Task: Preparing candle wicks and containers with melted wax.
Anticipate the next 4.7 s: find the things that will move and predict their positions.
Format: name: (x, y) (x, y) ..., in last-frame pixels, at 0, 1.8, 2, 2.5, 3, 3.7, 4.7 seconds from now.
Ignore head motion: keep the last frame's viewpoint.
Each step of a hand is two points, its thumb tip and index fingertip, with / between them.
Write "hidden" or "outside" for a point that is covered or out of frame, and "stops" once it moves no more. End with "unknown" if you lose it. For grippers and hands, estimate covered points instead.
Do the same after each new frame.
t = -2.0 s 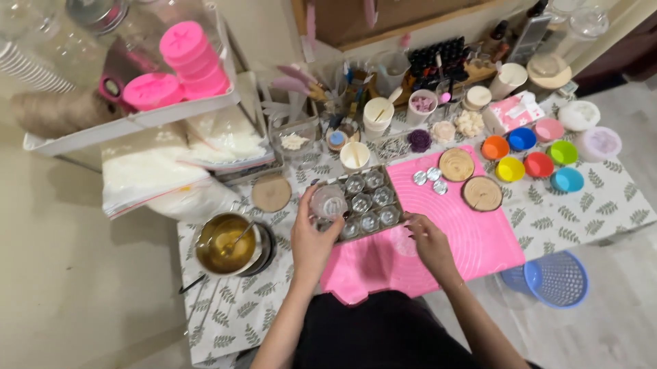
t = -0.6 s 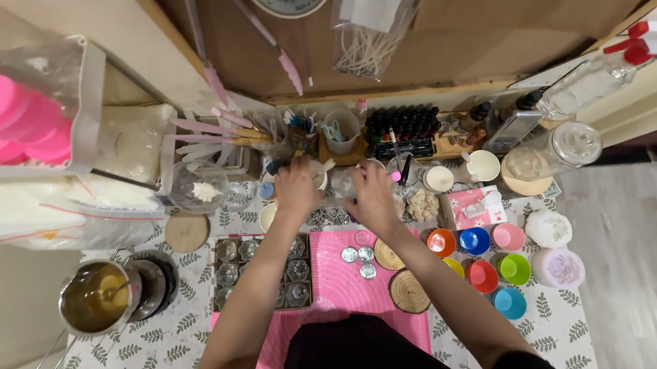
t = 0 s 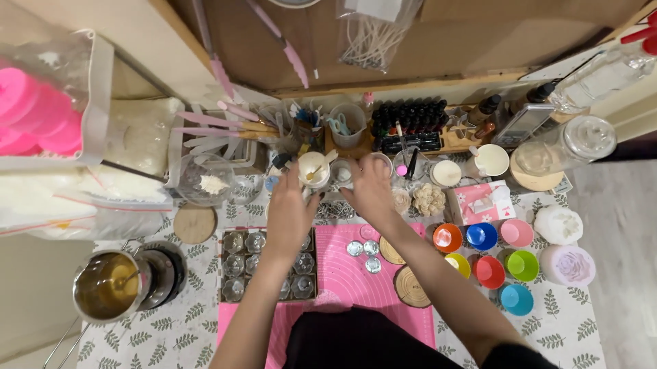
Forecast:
white paper tissue: (488, 202) (488, 202) (488, 202) (488, 202) (488, 202) (488, 202) (575, 202)
left hand: (316, 199)/(299, 166) (181, 333)/(151, 290) (195, 325)/(213, 313) (311, 327)/(314, 298) (461, 343)/(455, 284) (475, 292)/(470, 257) (506, 228)/(507, 203)
right hand: (345, 192)/(351, 160) (241, 356)/(245, 332) (310, 352)/(285, 365) (431, 356)/(396, 355) (552, 284)/(541, 276) (543, 208)/(538, 198) (642, 235)/(642, 231)

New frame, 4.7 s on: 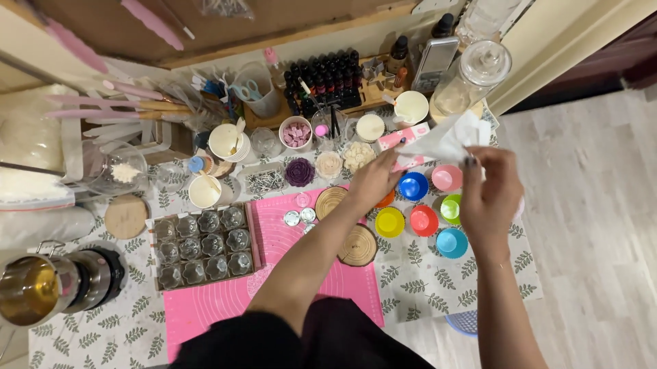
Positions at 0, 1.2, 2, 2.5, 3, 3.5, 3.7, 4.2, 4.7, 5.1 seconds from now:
white paper tissue: (450, 138) (307, 243) (295, 279) (279, 283) (237, 323) (170, 327) (168, 319) (150, 325) (177, 331) (182, 341)
left hand: (400, 174)/(398, 150) (290, 262)/(298, 258) (211, 300)/(240, 279) (235, 309)/(243, 298) (172, 326)/(182, 296) (103, 350)/(126, 328) (110, 343)/(134, 332) (79, 311)/(84, 354) (123, 327)/(140, 313) (147, 328)/(160, 311)
right hand: (473, 157)/(475, 153) (317, 256)/(312, 249) (297, 272)/(284, 279) (273, 277)/(266, 269) (214, 314)/(209, 320) (118, 327)/(124, 320) (126, 312)/(125, 317) (247, 213)/(253, 211) (261, 187)/(272, 187) (265, 189)/(275, 193)

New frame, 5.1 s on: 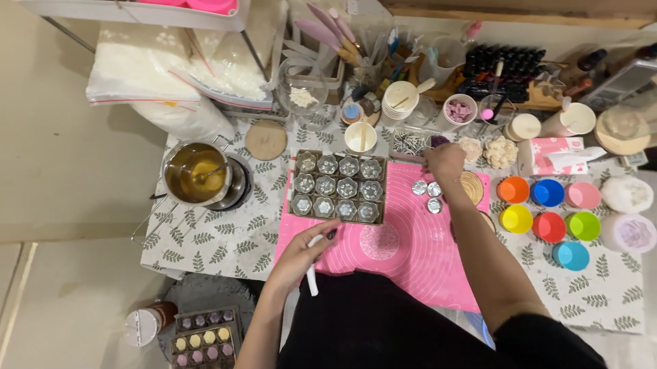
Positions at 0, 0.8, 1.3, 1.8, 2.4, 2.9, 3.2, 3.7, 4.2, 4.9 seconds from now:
white paper tissue: (312, 262) hidden hidden hidden (207, 282) (152, 299) (142, 298) (127, 286) (126, 278) (133, 251)
clear hinged box of candle wicks: (411, 144) (337, 202) (304, 203) (293, 202) (254, 239) (199, 254) (187, 248) (172, 239) (172, 230) (182, 202)
short white wick with metal tab: hidden hidden (306, 195) (295, 188) (257, 142) (166, 179) (174, 181) (182, 177) (180, 178) (285, 150)
left hand: (326, 236)/(334, 226) (314, 224)/(303, 187) (288, 234)/(259, 186) (274, 234)/(246, 186) (225, 271)/(200, 227) (162, 282)/(138, 255) (146, 279)/(126, 256) (134, 265)/(107, 246) (136, 256)/(102, 238) (144, 231)/(106, 207)
right hand: (427, 151)/(433, 157) (360, 205)/(362, 206) (317, 200)/(314, 188) (308, 191)/(306, 185) (264, 145)/(265, 139) (180, 179)/(173, 175) (188, 180)/(181, 176) (191, 178)/(187, 172) (193, 178)/(191, 173) (294, 149)/(294, 146)

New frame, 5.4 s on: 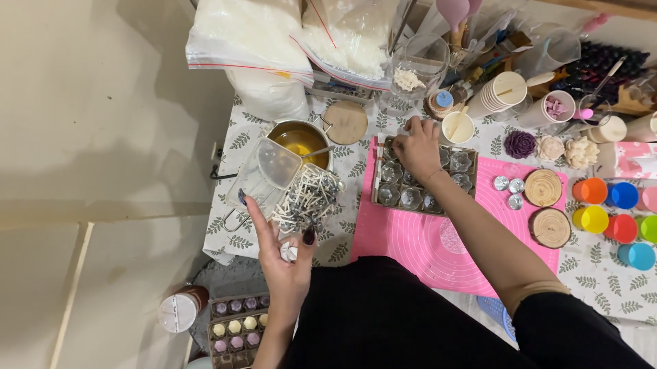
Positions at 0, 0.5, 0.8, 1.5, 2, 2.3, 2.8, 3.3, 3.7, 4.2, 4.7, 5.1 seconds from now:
white paper tissue: (288, 251) (289, 248) (281, 250) (340, 240) (343, 240) (303, 248) (211, 278) (219, 275) (220, 274) (225, 269) (258, 257) (263, 260)
clear hinged box of candle wicks: (304, 196) (306, 194) (297, 194) (367, 195) (371, 195) (322, 198) (204, 224) (216, 220) (218, 218) (227, 213) (264, 208) (271, 202)
short white wick with metal tab: hidden hidden hidden (402, 178) (403, 180) (384, 150) (298, 156) (301, 158) (307, 153) (310, 161) (331, 138) (415, 146)
left hand: (310, 230)/(245, 198) (310, 228)/(246, 196) (302, 226)/(233, 196) (374, 234)/(325, 176) (375, 234)/(324, 173) (328, 236)/(270, 189) (226, 252)/(142, 245) (236, 246)/(162, 235) (236, 243)/(165, 233) (243, 241)/(172, 227) (282, 234)/(215, 211) (286, 235)/(210, 207)
right hand: (396, 150)/(397, 148) (396, 151)/(397, 149) (409, 142)/(406, 136) (416, 195)/(413, 172) (417, 190)/(415, 177) (390, 152)/(388, 142) (304, 158)/(298, 152) (306, 163)/(299, 160) (312, 160)/(308, 154) (314, 163)/(308, 157) (335, 142)/(332, 134) (420, 145)/(418, 141)

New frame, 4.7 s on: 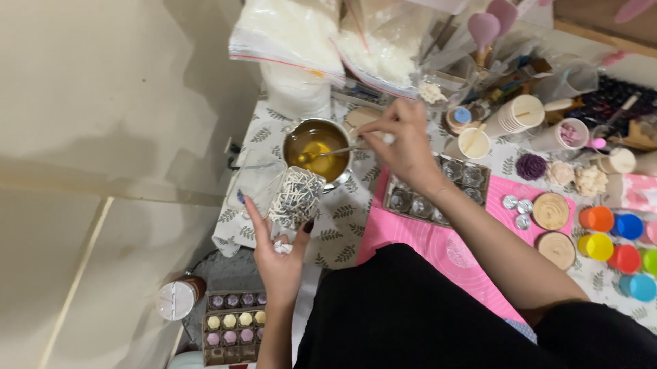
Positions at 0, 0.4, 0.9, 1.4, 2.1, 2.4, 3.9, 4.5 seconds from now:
white paper tissue: (282, 245) (290, 246) (297, 249) (297, 245) (296, 241) (314, 247) (279, 231) (222, 233)
clear hinged box of candle wicks: (293, 198) (303, 192) (311, 194) (310, 191) (310, 187) (335, 197) (309, 185) (244, 179)
short white wick with metal tab: (359, 139) (434, 157) (426, 163) (427, 164) stops
short white wick with metal tab: hidden hidden hidden hidden hidden hidden (378, 153) (319, 163)
left hand: (307, 225)/(245, 196) (314, 225)/(244, 190) (323, 227)/(251, 191) (323, 224)/(252, 187) (323, 222)/(252, 182) (339, 232)/(281, 188) (313, 224)/(266, 167) (251, 212)/(186, 171)
right hand: (365, 143)/(362, 135) (438, 157)/(437, 153) (431, 167)/(431, 161) (431, 169)/(431, 163) (434, 170)/(436, 162) (484, 170)/(477, 166) (383, 164)/(385, 155) (328, 167)/(324, 162)

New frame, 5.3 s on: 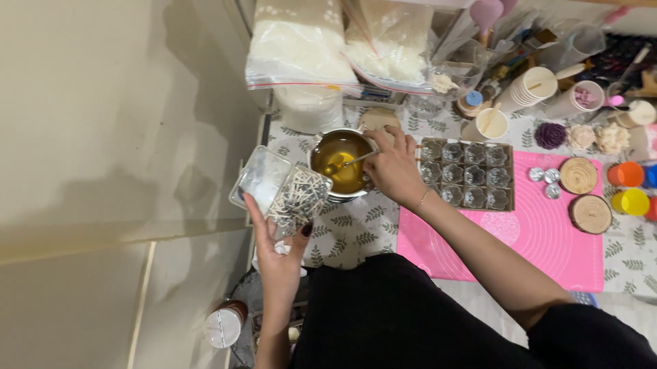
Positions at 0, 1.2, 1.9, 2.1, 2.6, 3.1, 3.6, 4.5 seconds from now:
white paper tissue: (283, 246) (380, 231) (369, 233) (367, 232) (365, 233) (364, 233) (382, 223) (339, 223)
clear hinged box of candle wicks: (296, 197) (399, 179) (390, 182) (389, 182) (388, 183) (386, 183) (412, 177) (364, 179)
short white wick with metal tab: (365, 176) (477, 155) (476, 156) (476, 156) (477, 155) (477, 154) hidden hidden
left hand: (308, 227)/(243, 193) (410, 218)/(338, 161) (401, 220)/(327, 163) (398, 220)/(325, 165) (398, 221)/(324, 166) (396, 221)/(323, 166) (410, 219)/(362, 153) (373, 211)/(316, 158)
right hand: (370, 171)/(370, 170) (475, 160)/(477, 156) (477, 160)/(478, 156) (476, 160)/(478, 156) (475, 160)/(477, 156) (502, 154)/(507, 151) (479, 187)/(471, 163) (417, 176)/(405, 165)

